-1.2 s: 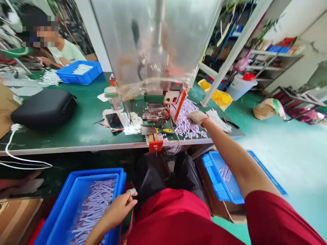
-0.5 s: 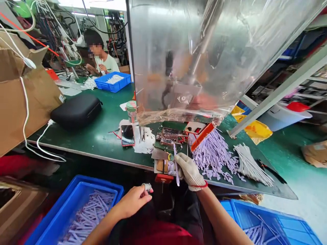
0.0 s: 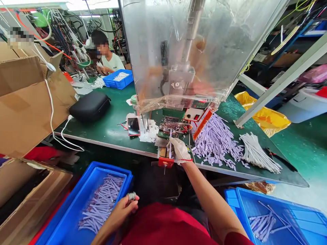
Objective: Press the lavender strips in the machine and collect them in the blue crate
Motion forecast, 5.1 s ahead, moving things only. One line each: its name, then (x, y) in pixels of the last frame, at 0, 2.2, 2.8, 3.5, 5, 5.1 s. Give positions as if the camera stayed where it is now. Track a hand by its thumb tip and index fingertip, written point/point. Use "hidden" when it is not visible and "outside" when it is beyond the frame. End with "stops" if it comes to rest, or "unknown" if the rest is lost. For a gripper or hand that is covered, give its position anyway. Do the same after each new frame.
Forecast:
lavender strip: (170, 148) (167, 144) (156, 151) (146, 155) (164, 140) (162, 141)
lavender strip: hidden hidden (175, 150) (168, 145) stops
left hand: (139, 199)/(140, 198) (171, 141)/(167, 142) (160, 140)/(158, 146) (150, 147)/(150, 153) (173, 142)/(170, 146) unknown
right hand: (170, 137)/(169, 145) (218, 125)/(221, 132) (175, 142)/(176, 147) (168, 137)/(169, 142) (209, 131)/(209, 134) (212, 130)/(212, 131)

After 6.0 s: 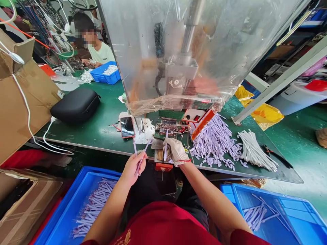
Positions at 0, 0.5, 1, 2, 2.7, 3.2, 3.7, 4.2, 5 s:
lavender strip: (136, 154) (144, 151) (135, 147) (134, 157) (143, 150) (156, 141) (157, 140) (142, 146) (136, 150)
lavender strip: (142, 159) (159, 151) (143, 151) (138, 157) (145, 151) (158, 141) (159, 139) (145, 145) (139, 149)
lavender strip: (166, 146) (168, 145) (168, 147) (166, 144) (166, 148) (167, 147) (164, 147) (152, 155) (147, 159)
left hand: (146, 151)/(146, 158) (154, 154)/(153, 162) (149, 156)/(146, 163) (143, 157)/(144, 161) (153, 149)/(154, 155) (167, 142)/(167, 145) (170, 141)/(165, 148) (156, 151)/(153, 157) (150, 153)/(149, 160)
right hand: (166, 138)/(165, 144) (169, 137)/(172, 146) (194, 160)/(193, 167) (166, 137)/(165, 144) (166, 136)/(165, 143) (204, 134)/(204, 140) (207, 126)/(209, 133) (211, 135)/(211, 133) (167, 140)/(166, 149)

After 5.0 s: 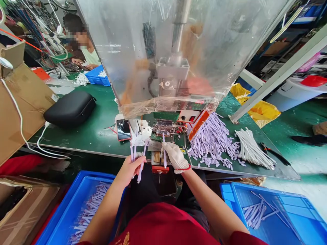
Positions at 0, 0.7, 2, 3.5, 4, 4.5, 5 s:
lavender strip: (165, 151) (162, 149) hidden hidden hidden hidden (175, 176)
right hand: (163, 142)/(162, 151) (161, 138)/(160, 147) (189, 154)/(189, 158) (166, 169)/(163, 166) (158, 178)/(159, 173) unknown

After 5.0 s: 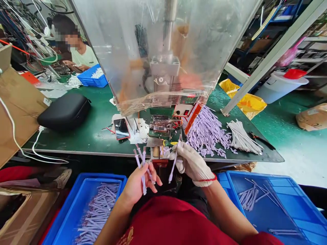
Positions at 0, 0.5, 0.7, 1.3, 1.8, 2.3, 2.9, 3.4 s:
lavender strip: (173, 165) (165, 144) (165, 144) (157, 144) hidden hidden hidden hidden
left hand: (148, 163)/(153, 170) (138, 149)/(140, 154) (139, 149)/(142, 154) (139, 148)/(146, 153) (139, 154)/(141, 158) (144, 160)/(142, 163) (149, 150)/(149, 160) (136, 144)/(142, 150)
right hand: (176, 147)/(174, 150) (166, 134)/(167, 141) (165, 134)/(165, 140) (158, 137)/(158, 143) (137, 145)/(140, 151) (138, 152)/(138, 155) (156, 140)/(149, 144) (166, 134)/(163, 141)

